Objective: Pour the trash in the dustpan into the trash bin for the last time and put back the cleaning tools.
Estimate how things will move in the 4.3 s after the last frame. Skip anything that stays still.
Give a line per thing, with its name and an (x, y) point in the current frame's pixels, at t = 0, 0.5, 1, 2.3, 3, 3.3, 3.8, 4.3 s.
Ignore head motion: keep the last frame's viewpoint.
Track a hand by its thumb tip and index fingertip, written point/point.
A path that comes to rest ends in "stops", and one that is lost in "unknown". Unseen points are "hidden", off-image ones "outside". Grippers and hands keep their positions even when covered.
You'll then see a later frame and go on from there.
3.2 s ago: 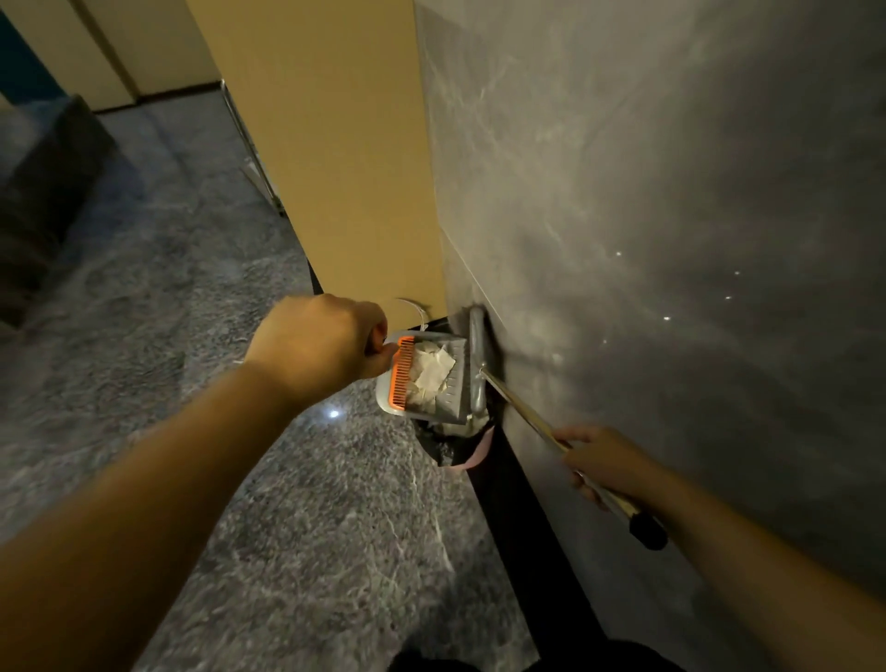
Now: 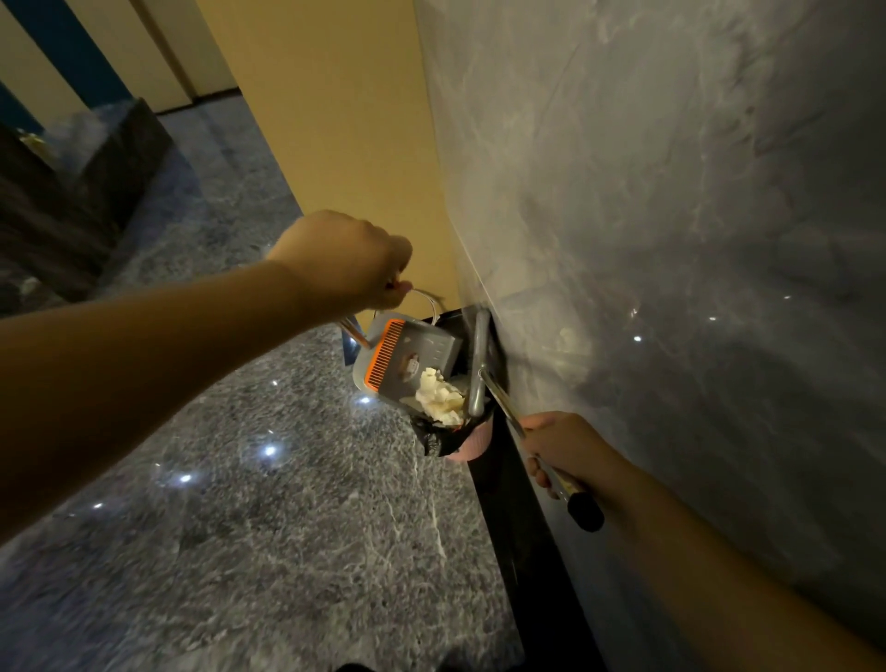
gray dustpan with orange comb: (404, 363) (401, 361) (398, 359) outside outside outside outside (372, 596)
gray broom with metal handle: (507, 410) (507, 408) (505, 412) outside outside outside outside outside
right hand: (509, 448)/(505, 444) (512, 452)/(514, 439) (509, 454)/(512, 442) outside outside outside outside (467, 662)/(463, 658)

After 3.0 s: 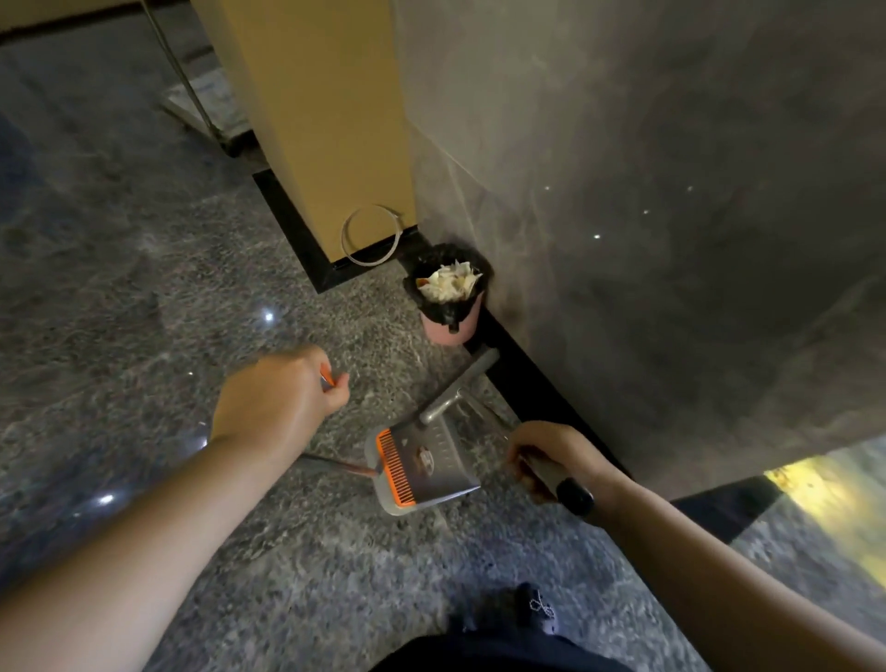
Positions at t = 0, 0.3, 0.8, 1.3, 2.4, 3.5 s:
gray dustpan with orange comb: (418, 463) (467, 420) (532, 340) (537, 294) (561, 290) (584, 287)
gray broom with metal handle: (491, 418) (522, 385) (625, 375) (585, 344) (602, 328) (632, 327)
left hand: (347, 379)/(315, 390) (401, 346)/(376, 359) (481, 287)/(464, 286) (524, 244)/(504, 244) (566, 246)/(552, 251) (591, 247)/(587, 233)
right hand: (509, 444)/(510, 459) (567, 333)/(525, 362) (614, 332)/(613, 324) (600, 327)/(601, 318) (639, 305)/(652, 314) (678, 294)/(688, 295)

